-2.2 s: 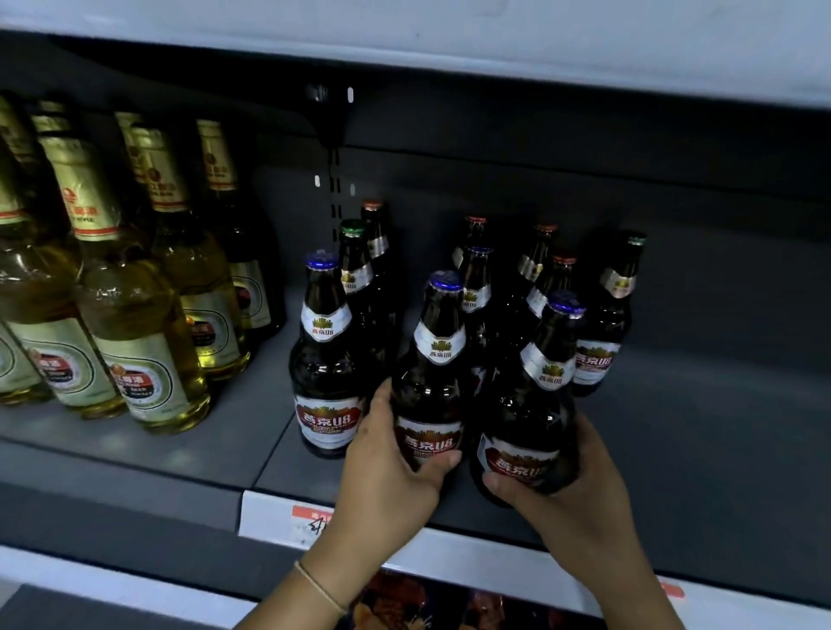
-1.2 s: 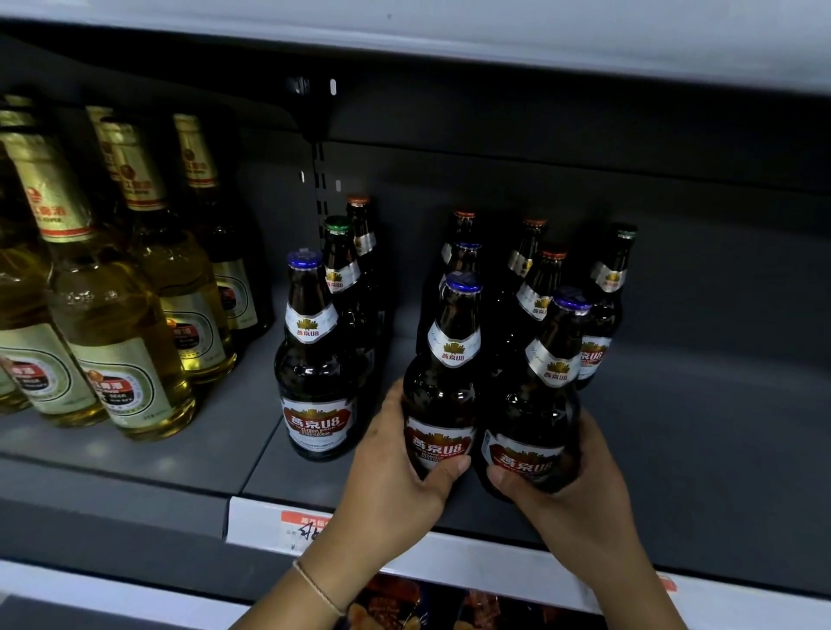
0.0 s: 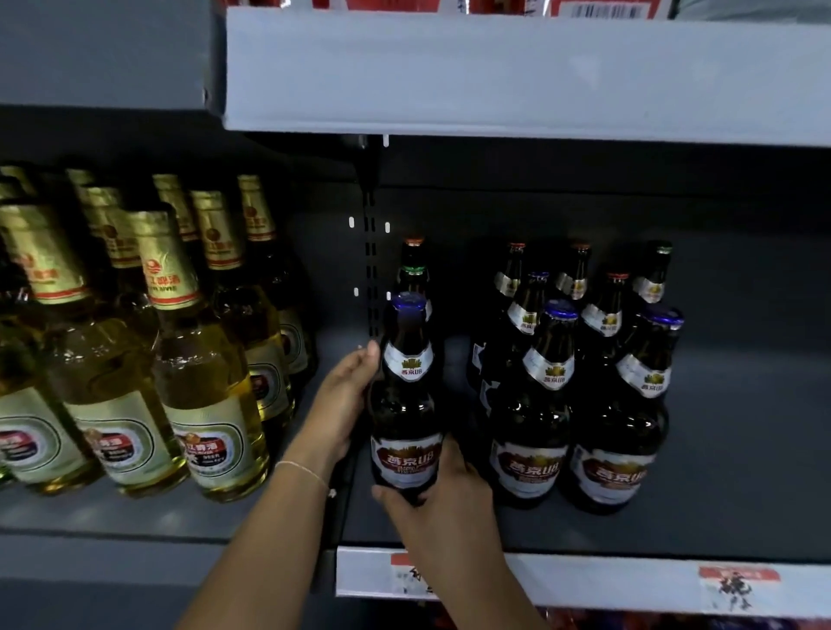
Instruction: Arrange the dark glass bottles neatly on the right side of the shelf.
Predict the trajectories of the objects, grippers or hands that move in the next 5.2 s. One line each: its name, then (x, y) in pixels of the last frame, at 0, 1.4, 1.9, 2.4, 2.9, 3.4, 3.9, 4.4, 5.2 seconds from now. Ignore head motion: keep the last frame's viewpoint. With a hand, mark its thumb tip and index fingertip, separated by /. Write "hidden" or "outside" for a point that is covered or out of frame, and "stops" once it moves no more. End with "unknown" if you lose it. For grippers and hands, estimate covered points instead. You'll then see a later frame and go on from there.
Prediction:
dark beer bottle with blue cap: (406, 400) (432, 401) (447, 403) stops
dark beer bottle with green cap: (418, 325) (447, 334) stops
dark beer bottle with orange cap: (414, 262) (414, 262) (414, 262) (410, 310) (427, 300) (437, 295) (461, 299) stops
dark beer bottle with green cap: (645, 309) (645, 309) (645, 309) (645, 309) (645, 309) (645, 309) (645, 309) (626, 323) (626, 326)
left hand: (383, 356)/(395, 352) (426, 483)/(421, 433) (437, 488)/(436, 437) (393, 315)/(400, 323) (418, 322)/(414, 322) (424, 327)/(427, 329) (446, 267)/(456, 316) (762, 477)/(735, 463) (715, 500)/(686, 491)
right hand: (369, 486)/(429, 423) (427, 517)/(465, 474) (445, 492)/(461, 470) (439, 526)/(463, 480) (438, 520)/(458, 472) (439, 520)/(466, 473) (708, 447)/(706, 417) (610, 379)/(619, 355) (618, 434)/(595, 406)

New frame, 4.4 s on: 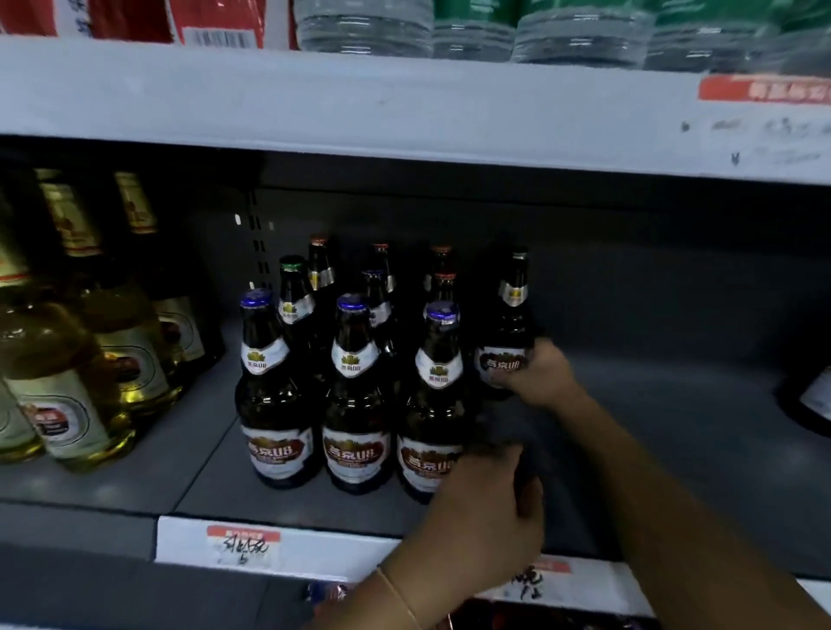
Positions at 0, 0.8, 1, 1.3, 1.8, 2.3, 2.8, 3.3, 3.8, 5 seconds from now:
dark beer bottle with orange cap: hidden hidden hidden hidden outside outside outside outside (749, 418) (528, 376)
left hand: (540, 470)/(532, 458) (520, 494)/(507, 486) (514, 500)/(503, 499) (515, 513)/(505, 507) (649, 444)/(632, 383) outside outside outside (752, 467)/(670, 381) (543, 465)/(486, 402)
right hand: (481, 379)/(505, 359) (476, 432)/(455, 404) (462, 415)/(449, 399) (459, 414)/(453, 385) (652, 381)/(657, 365) outside outside outside (700, 319)/(745, 348) (516, 389)/(524, 352)

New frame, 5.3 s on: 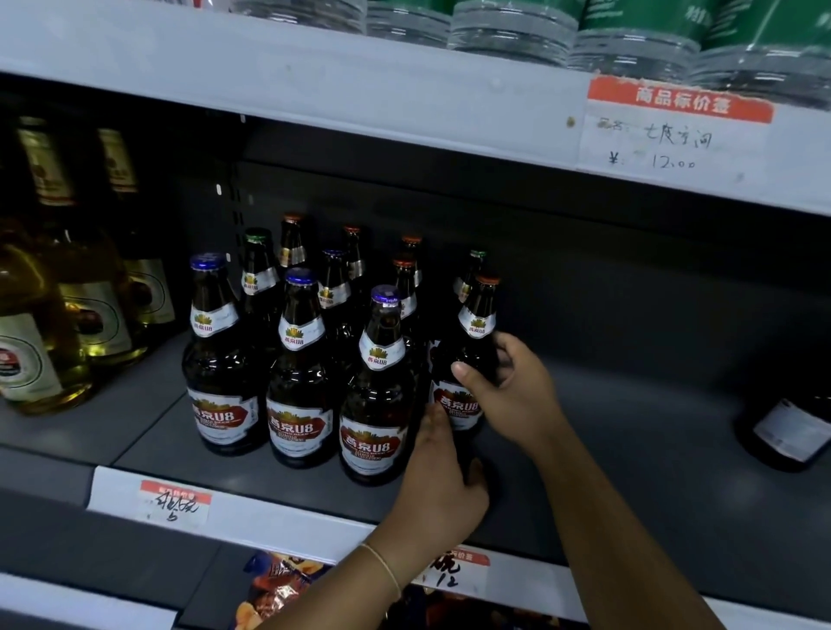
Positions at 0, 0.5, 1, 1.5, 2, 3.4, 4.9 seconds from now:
dark beer bottle with green cap: (797, 409) (797, 409) (797, 409) (797, 409) (815, 402) (512, 415) (460, 409)
left hand: (475, 449)/(437, 386) (483, 450)/(442, 384) (549, 446)/(518, 382) (739, 420)/(717, 359) (790, 437)/(762, 379) (526, 492)/(487, 411) (404, 499)/(428, 475)
right hand: (448, 366)/(474, 337) (447, 360)/(474, 328) (542, 349)/(554, 333) (808, 372)/(821, 371) outside (504, 406)/(514, 365) (430, 484)/(466, 421)

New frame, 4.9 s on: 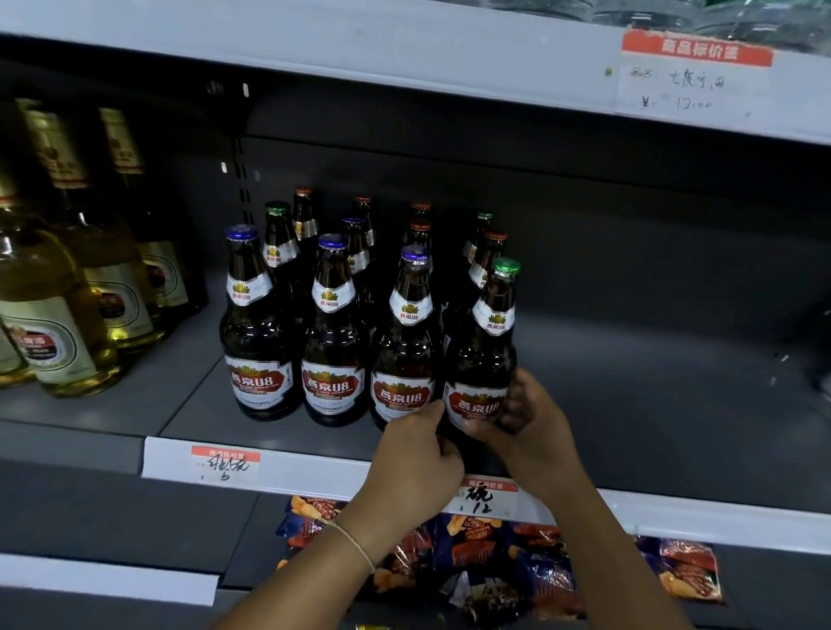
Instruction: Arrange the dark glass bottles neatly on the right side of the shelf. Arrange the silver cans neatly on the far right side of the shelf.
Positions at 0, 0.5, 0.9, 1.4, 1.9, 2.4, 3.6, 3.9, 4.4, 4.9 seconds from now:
silver beer can: outside outside outside outside outside outside (551, 314) (535, 311) (530, 306) (531, 303)
left hand: (441, 438)/(458, 419) (453, 435)/(463, 430) (579, 397)/(586, 368) outside outside outside (560, 373)/(521, 326) (554, 378)/(519, 324) (546, 379)/(526, 326) (550, 374)/(540, 319)
right hand: (460, 427)/(486, 370) (463, 422)/(486, 368) (620, 378)/(622, 345) outside outside outside (550, 313)/(564, 293) (529, 305)/(542, 291) (526, 340)/(532, 309) (523, 334)/(530, 302)

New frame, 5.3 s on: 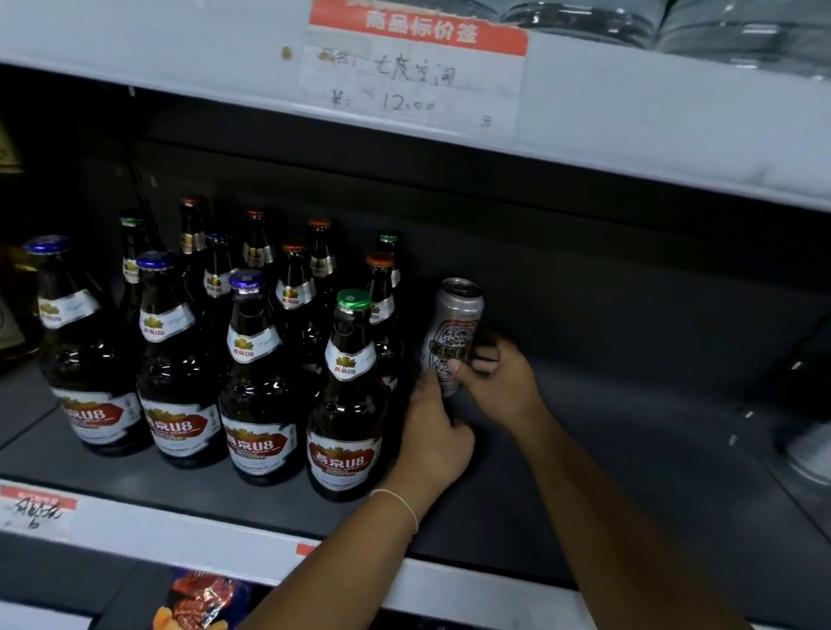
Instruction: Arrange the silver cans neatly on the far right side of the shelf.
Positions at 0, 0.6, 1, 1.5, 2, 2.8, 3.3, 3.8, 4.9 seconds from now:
silver beer can: outside outside outside outside outside (578, 393) (457, 390) (452, 383) (450, 371)
left hand: (453, 422)/(449, 369) (602, 417)/(595, 360) outside outside outside (577, 472)/(550, 412) (442, 464)/(445, 404) (434, 476)/(441, 414) (437, 479)/(421, 396)
right hand: (449, 364)/(473, 334) (697, 372)/(702, 356) outside outside outside (557, 433)/(579, 382) (437, 418)/(470, 372) (439, 435)/(458, 378) (439, 420)/(452, 374)

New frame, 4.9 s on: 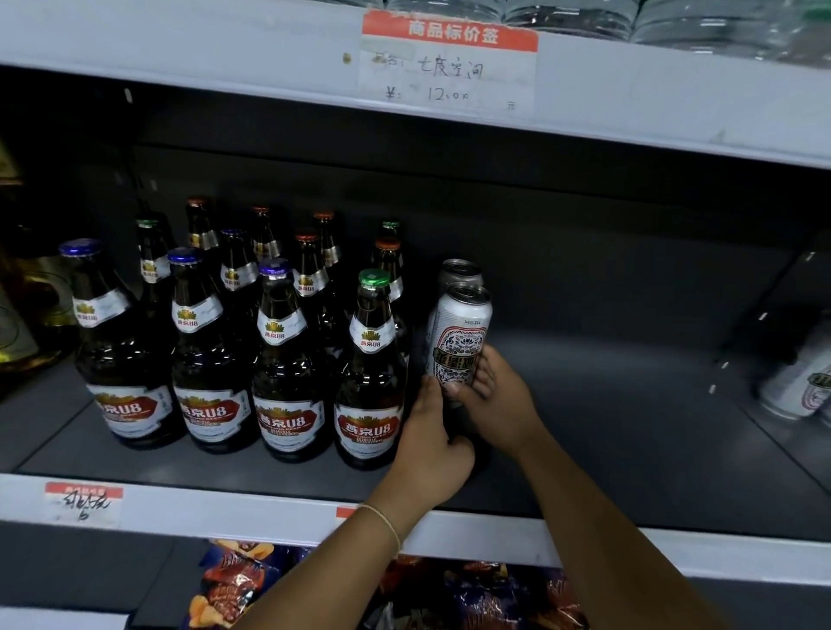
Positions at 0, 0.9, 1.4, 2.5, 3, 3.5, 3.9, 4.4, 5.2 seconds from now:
silver beer can: (801, 374) (801, 374) (815, 368) (639, 364) (504, 404) (480, 405) (471, 385) (466, 374) (465, 370)
left hand: (457, 440)/(433, 370) (782, 363)/(772, 323) (811, 369)/(793, 337) (662, 326)/(663, 342) (542, 410)/(508, 363) (497, 415)/(481, 374) (460, 400)/(444, 367) (448, 414)/(431, 380) (446, 411)/(433, 380)
right hand: (451, 390)/(459, 348) (810, 343)/(820, 322) (819, 326)/(813, 326) (645, 459)/(721, 367) (496, 490)/(502, 440) (456, 490)/(472, 439) (462, 457)/(463, 424) (448, 432)/(458, 401) (459, 435)/(460, 388)

